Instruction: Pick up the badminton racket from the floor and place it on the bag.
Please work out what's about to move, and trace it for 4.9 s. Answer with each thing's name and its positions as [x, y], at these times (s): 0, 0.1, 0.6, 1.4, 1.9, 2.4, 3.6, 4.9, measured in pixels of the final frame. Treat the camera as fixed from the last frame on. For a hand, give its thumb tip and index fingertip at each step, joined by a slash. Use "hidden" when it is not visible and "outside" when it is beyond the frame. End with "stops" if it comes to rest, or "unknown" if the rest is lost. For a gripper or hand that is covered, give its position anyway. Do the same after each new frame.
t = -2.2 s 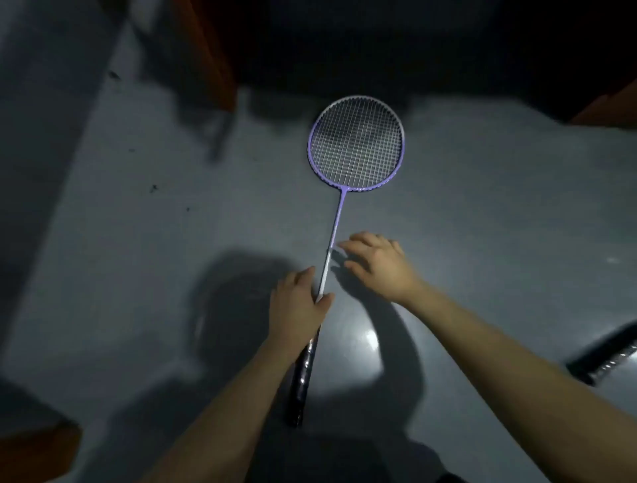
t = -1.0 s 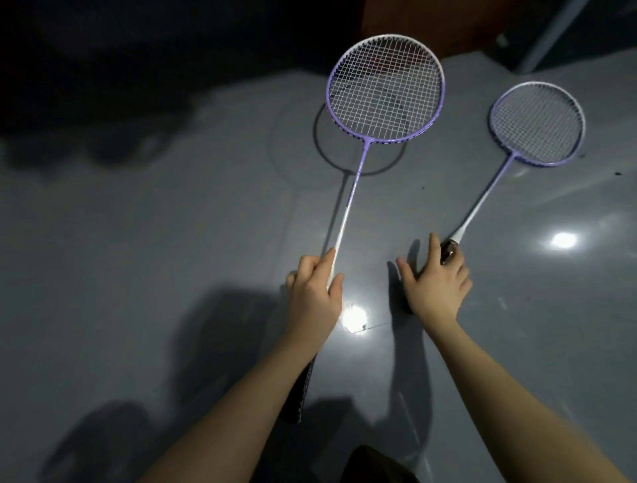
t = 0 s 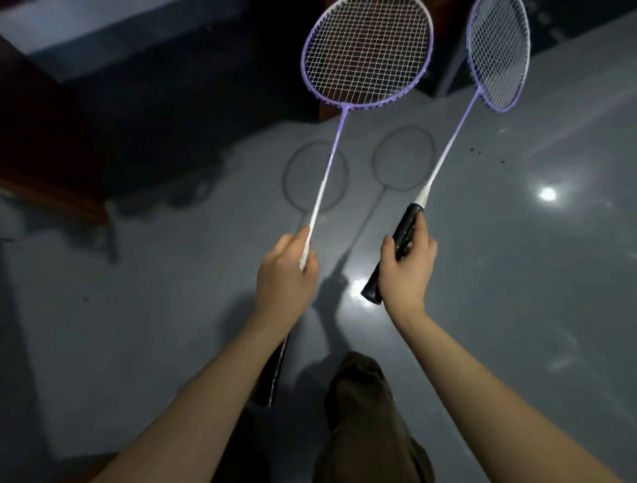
purple and white badminton racket: [326, 177] [330, 144] hidden hidden outside outside outside outside
purple and white badminton racket: [457, 133] [496, 109] hidden hidden hidden outside outside outside
left hand: [309, 252]/[311, 226] [304, 246]/[309, 210] unknown
right hand: [391, 235]/[422, 208] [412, 232]/[452, 199] unknown

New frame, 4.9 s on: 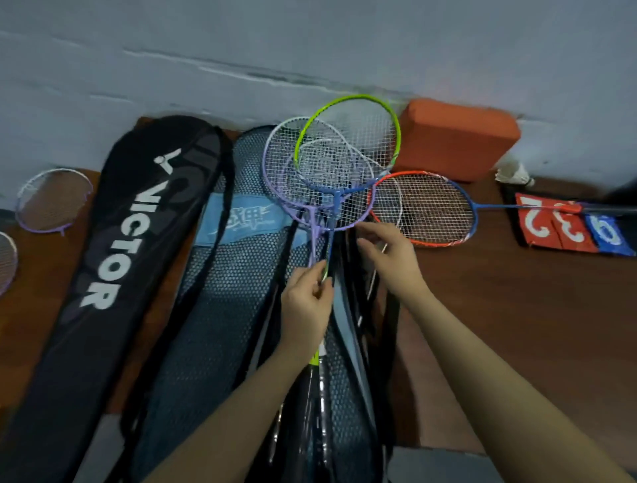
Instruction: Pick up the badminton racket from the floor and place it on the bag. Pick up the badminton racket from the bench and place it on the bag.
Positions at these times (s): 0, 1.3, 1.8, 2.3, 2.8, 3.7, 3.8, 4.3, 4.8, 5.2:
green and blue badminton racket: [328, 254] [343, 278] stops
orange and blue badminton racket: [513, 206] [516, 293] [502, 284] [466, 300] [371, 285] [345, 281] [345, 289] stops
left hand: [326, 279]/[321, 257] [398, 266]/[381, 246] [378, 239]/[369, 220] [387, 247]/[351, 216] [331, 206]/[296, 172] [271, 258]/[268, 233] [245, 291]/[245, 263] outside outside outside
right hand: [360, 239]/[355, 227] [413, 282]/[410, 282] [482, 284]/[485, 267] [457, 293]/[446, 271] [356, 239]/[360, 222] [334, 272]/[339, 252] [319, 305]/[322, 287] outside outside outside/[5, 321]

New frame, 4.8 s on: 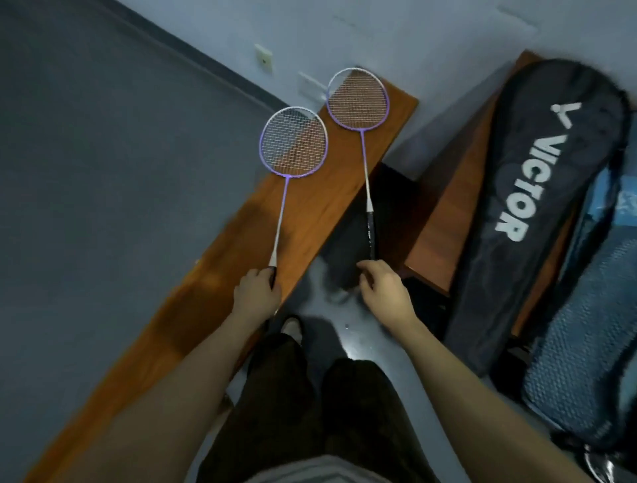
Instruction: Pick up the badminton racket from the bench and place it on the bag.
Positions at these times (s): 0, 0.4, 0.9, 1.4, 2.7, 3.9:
purple and white badminton racket: [283, 209] [283, 209] [286, 200] [286, 179] outside outside
purple and white badminton racket: [365, 161] [365, 161] [362, 162] [352, 162] outside outside
left hand: [277, 283]/[273, 275] [288, 219]/[280, 208] [287, 213]/[285, 190] [289, 185]/[288, 168] outside outside
right hand: [363, 274]/[358, 261] [344, 210]/[349, 197] [354, 191]/[369, 171] [349, 180]/[351, 167] outside outside

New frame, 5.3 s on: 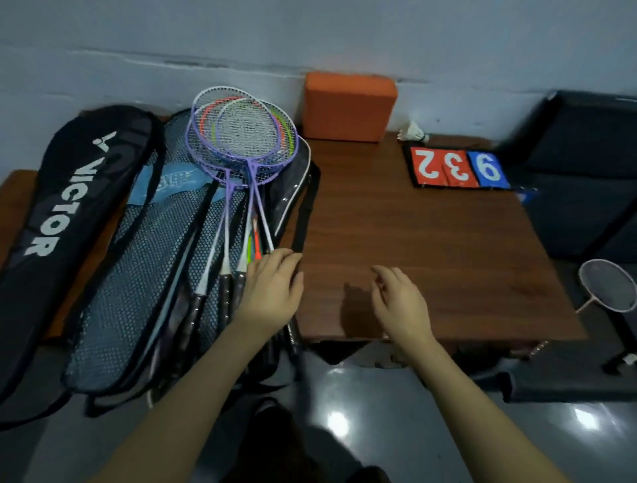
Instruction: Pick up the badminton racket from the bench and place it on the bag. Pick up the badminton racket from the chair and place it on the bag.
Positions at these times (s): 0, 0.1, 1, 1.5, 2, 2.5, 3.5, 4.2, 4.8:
pink badminton racket: [582, 308] [582, 308] [582, 308] [582, 308] [582, 308] [603, 313] outside [510, 261] [246, 209]
pink badminton racket: hidden outside outside outside outside outside outside [585, 213] [332, 164]
left hand: [300, 271]/[298, 255] [340, 300]/[333, 284] [499, 412]/[497, 415] outside/[633, 361] [586, 339]/[577, 320] [591, 336]/[592, 323] outside [524, 371]/[521, 343] [234, 292]/[228, 270]
right hand: [374, 282]/[371, 264] [421, 316]/[417, 297] outside/[629, 464] outside outside outside outside [622, 359]/outside [330, 300]/[341, 257]

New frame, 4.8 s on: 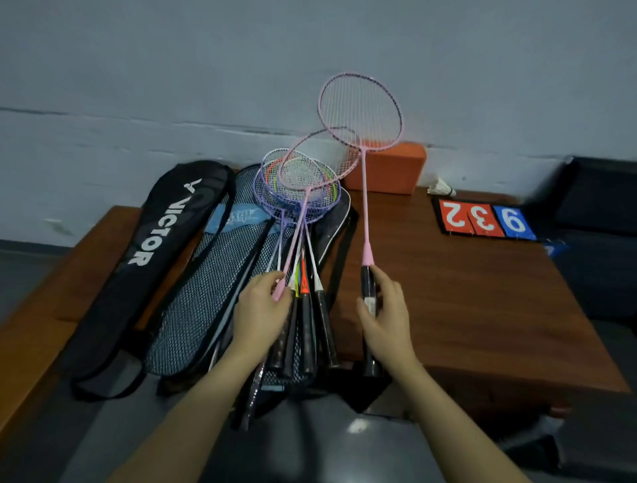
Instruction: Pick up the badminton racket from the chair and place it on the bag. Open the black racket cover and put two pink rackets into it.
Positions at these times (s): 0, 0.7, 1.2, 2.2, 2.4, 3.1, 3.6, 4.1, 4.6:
pink badminton racket: [298, 231] [305, 238] stops
pink badminton racket: [365, 201] [334, 201] [307, 228] [319, 234] stops
black Victor racket cover: [142, 257] [142, 257] [142, 257] [142, 257] [142, 257] [131, 249] [124, 245] [114, 237] [132, 228]
left hand: [287, 287]/[283, 271] [303, 279]/[303, 274] [300, 292]/[296, 278] [156, 275]/[158, 275] [147, 293]/[142, 280] [133, 279]/[137, 267] [100, 262]/[105, 246] [85, 252]/[90, 233] [110, 208]/[110, 188]
right hand: [360, 299]/[370, 265] [340, 281]/[343, 251] [317, 291]/[321, 268] [200, 263]/[204, 255] [165, 269]/[170, 260] [137, 256]/[140, 243] [144, 261]/[159, 253] [115, 229]/[123, 208] [137, 217]/[136, 203]

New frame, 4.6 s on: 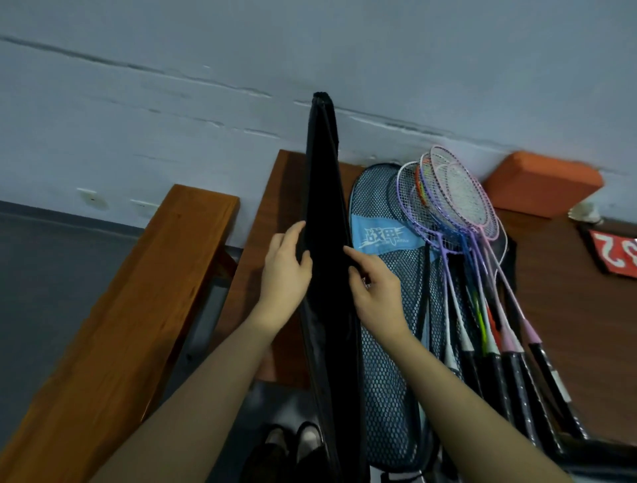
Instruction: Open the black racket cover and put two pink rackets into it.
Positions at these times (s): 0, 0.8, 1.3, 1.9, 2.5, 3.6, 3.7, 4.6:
pink badminton racket: [493, 281] [493, 281] [493, 281] [493, 281] [495, 286] [551, 305] [551, 308] [550, 334]
pink badminton racket: [504, 279] [504, 279] [509, 281] [501, 276] [499, 282] [551, 304] [551, 310] [548, 335]
black Victor racket cover: [326, 274] [434, 280] [444, 283] [433, 283] [431, 275] [462, 289] [464, 289] [467, 286]
left hand: [306, 248]/[302, 218] [428, 253]/[430, 229] [453, 270]/[451, 251] [436, 271]/[440, 253] [439, 262]/[445, 246] [477, 245]/[471, 228] [483, 246]/[476, 229] [491, 248]/[486, 232]
right hand: [352, 268]/[346, 247] [477, 280]/[469, 266] [516, 298]/[513, 287] [507, 293]/[502, 281] [494, 278]/[499, 260] [567, 341]/[559, 308] [557, 339]/[556, 307] [554, 351]/[543, 323]

